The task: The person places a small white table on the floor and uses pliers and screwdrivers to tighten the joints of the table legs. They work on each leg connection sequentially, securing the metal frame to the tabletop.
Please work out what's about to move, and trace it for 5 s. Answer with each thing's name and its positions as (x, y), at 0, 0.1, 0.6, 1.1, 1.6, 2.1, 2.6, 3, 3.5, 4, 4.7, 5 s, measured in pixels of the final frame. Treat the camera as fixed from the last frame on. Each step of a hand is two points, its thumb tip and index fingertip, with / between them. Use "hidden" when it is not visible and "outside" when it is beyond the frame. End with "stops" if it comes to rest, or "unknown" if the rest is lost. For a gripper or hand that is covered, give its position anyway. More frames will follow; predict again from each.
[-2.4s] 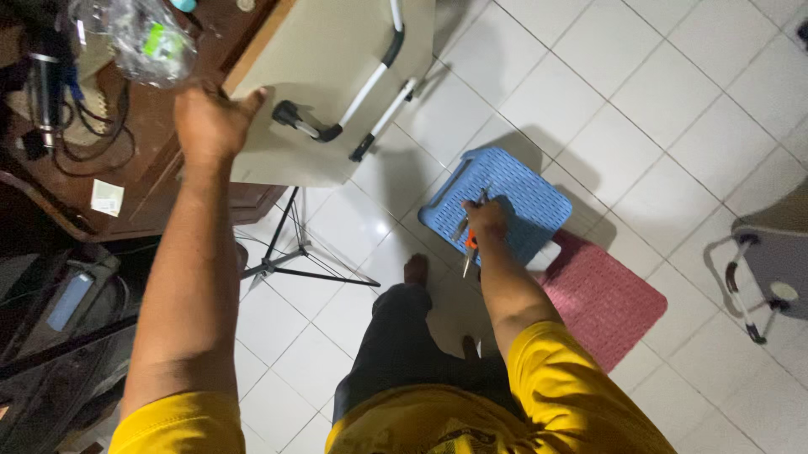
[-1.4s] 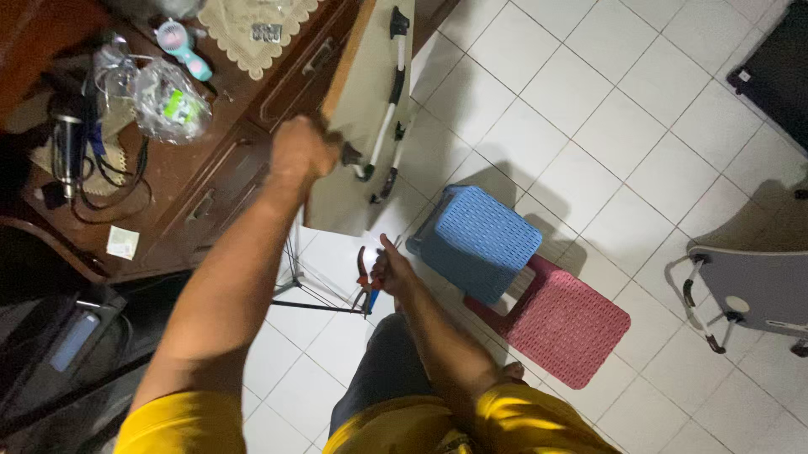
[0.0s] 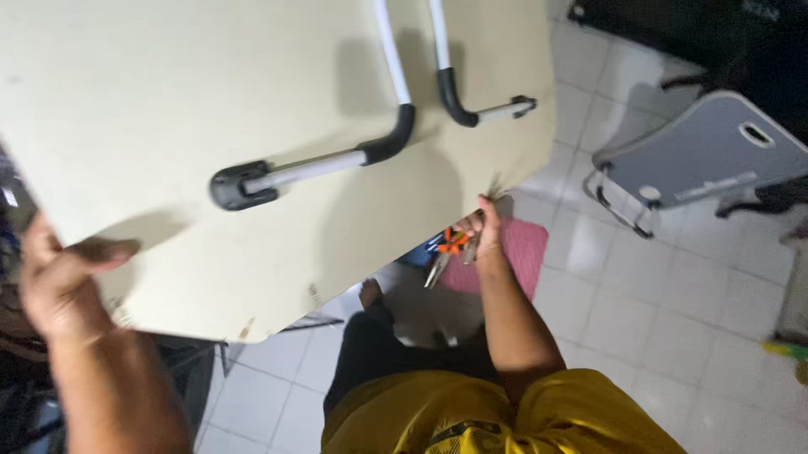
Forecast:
cream folding table: (297, 113) (293, 113) (310, 92) (353, 92) (418, 104) (433, 102) (444, 107) (437, 94) (437, 110) (389, 139) stops
orange-handled pliers: (448, 246) (452, 254) (432, 291) (430, 288) (440, 278) (474, 257) (487, 279) (491, 269) hidden hidden (515, 197) (515, 197)
blue-handled screwdriver: (436, 241) (437, 251) (411, 277) hidden hidden hidden hidden hidden hidden (575, 214) (516, 189) (474, 176)
clear brown tester screwdriver: hidden hidden hidden (458, 275) (461, 270) (505, 244) (503, 266) (493, 247) (508, 172) (526, 166) (480, 178) (461, 183)
left hand: (110, 248)/(112, 213) (131, 242)/(134, 203) (175, 184)/(196, 142) (188, 169)/(204, 137) (249, 149)/(207, 134) (363, 197)/(312, 152) (338, 189)/(293, 139) (339, 198)/(294, 145) (342, 205)/(301, 149) (374, 192)/(338, 137) (374, 199)/(351, 160) (355, 191)/(335, 154)
right hand: (485, 197)/(485, 214) (491, 210)/(486, 219) (472, 249)/(467, 268) (464, 246)/(467, 265) (457, 235)/(463, 254) (516, 216)/(508, 234) (504, 234)/(498, 244) (472, 218)/(479, 228) (479, 171)/(487, 182) (512, 167)/(530, 178) (455, 180)/(465, 159) (462, 196)/(477, 167)

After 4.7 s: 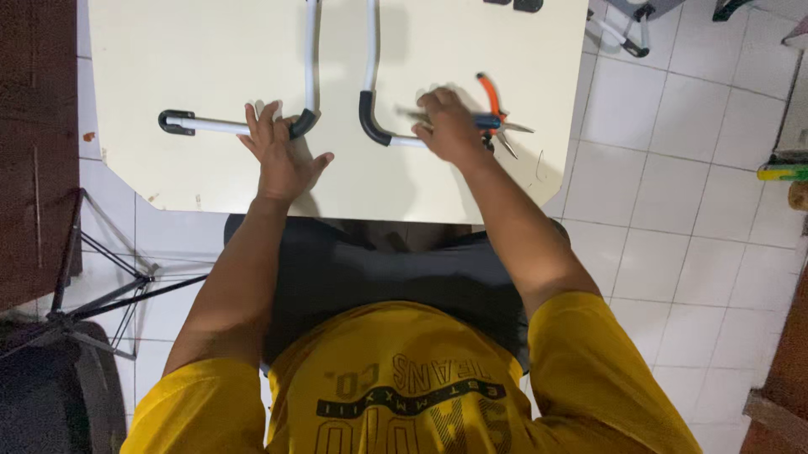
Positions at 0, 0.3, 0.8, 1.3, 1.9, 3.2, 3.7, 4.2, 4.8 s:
blue-handled screwdriver: (477, 121) (431, 116) (426, 123) (426, 123) (426, 123) (426, 123) (426, 123) (426, 123) (430, 109)
clear brown tester screwdriver: (438, 119) (420, 128) (424, 143) (424, 143) (424, 143) (496, 167) (473, 98) (432, 80) (422, 79)
left hand: (332, 165)/(298, 126) (310, 161)/(278, 123) (299, 160)/(274, 128) (314, 161)/(275, 118) (317, 158)/(277, 116) (380, 206)/(358, 155) (383, 159)/(353, 112) stops
right hand: (413, 129)/(419, 104) (423, 144)/(433, 109) (428, 166)/(434, 128) (434, 154)/(441, 121) (443, 152)/(456, 142) (512, 162)/(517, 160) (486, 109)/(489, 98) (467, 87)/(474, 81) (465, 120)/(463, 108)

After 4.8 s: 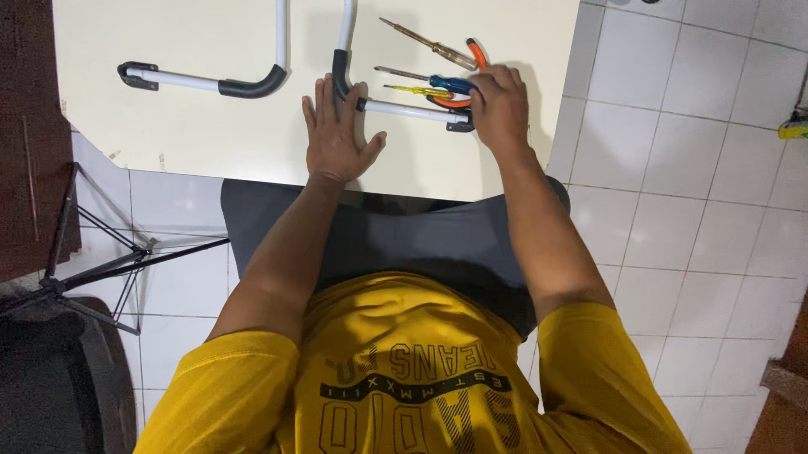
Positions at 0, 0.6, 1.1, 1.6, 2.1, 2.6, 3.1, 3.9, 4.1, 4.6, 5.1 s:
blue-handled screwdriver: (436, 81) (473, 84) (480, 107) (476, 113) (481, 114) (485, 108) (485, 110) (484, 113) (476, 118) (483, 111) (486, 109)
left hand: (383, 137)/(355, 85) (387, 139)/(369, 90) (394, 160)/(393, 97) stops
right hand: (473, 94)/(471, 80) (487, 81)/(498, 71) (473, 107)/(488, 99) (464, 108)/(488, 99) (466, 112)/(487, 102) (466, 106)/(491, 100) (467, 105)/(487, 105) (467, 111)/(486, 108) (459, 120)/(476, 114) (468, 113)/(485, 111) (469, 110)/(489, 113)

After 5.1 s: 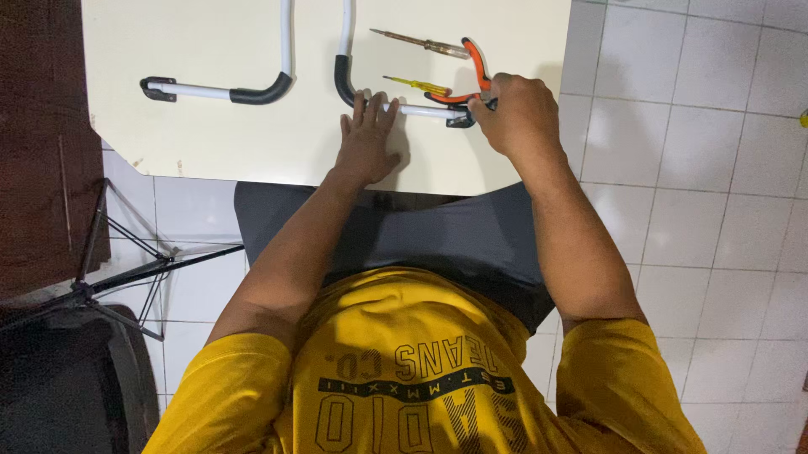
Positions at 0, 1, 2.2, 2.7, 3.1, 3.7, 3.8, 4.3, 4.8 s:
blue-handled screwdriver: (484, 106) (490, 106) (480, 112) (475, 109) (470, 112) (467, 112) (466, 113) (463, 113) (468, 120)
left hand: (397, 161)/(393, 99) (396, 163)/(393, 97) (396, 163)/(394, 97) (398, 163)/(394, 94) (407, 155)/(401, 96) (457, 126)/(461, 116) (457, 129)/(462, 114) (452, 136)/(448, 105) (382, 142)/(348, 90)
right hand: (472, 106)/(492, 109) (481, 101)/(504, 99) (464, 119)/(482, 105) (474, 88)/(498, 101) (465, 103)/(483, 97) (452, 111)/(475, 72) (445, 105)/(476, 69) (462, 114)/(470, 103) (466, 115)/(482, 96)

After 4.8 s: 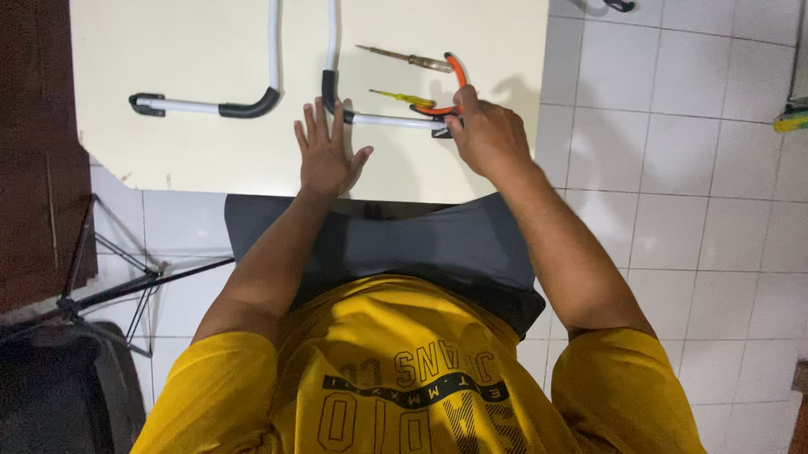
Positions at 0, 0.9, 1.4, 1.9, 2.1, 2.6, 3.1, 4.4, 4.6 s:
blue-handled screwdriver: (451, 125) (464, 112) (454, 117) (450, 118) (453, 113) (450, 108) (438, 115) (453, 111) (442, 112)
left hand: (372, 151)/(337, 102) (340, 105)/(317, 84) (388, 150)/(379, 108) (437, 131)/(445, 121) (442, 123)/(447, 118) (439, 129)/(441, 109) (449, 129)/(446, 113) (443, 129)/(439, 111) (440, 128)/(439, 111)
right hand: (449, 120)/(463, 101) (454, 111)/(469, 100) (448, 117)/(457, 103) (446, 122)/(453, 97) (435, 123)/(461, 95) (433, 123)/(457, 91) (439, 122)/(436, 104) (440, 116)/(444, 98) (437, 117)/(435, 101)

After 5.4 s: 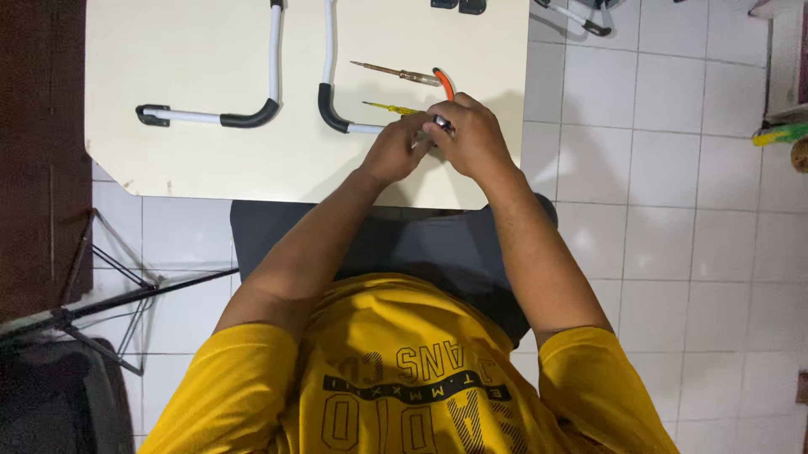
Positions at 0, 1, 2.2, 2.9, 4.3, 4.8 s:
left hand: (433, 134)/(434, 116) (436, 140)/(435, 125) (431, 144)/(438, 125) (409, 150)/(417, 139) stops
right hand: (426, 128)/(431, 112) (429, 121)/(437, 117) (432, 133)/(433, 113) (438, 127)/(456, 120) (435, 140)/(442, 126) (450, 149)/(445, 130)

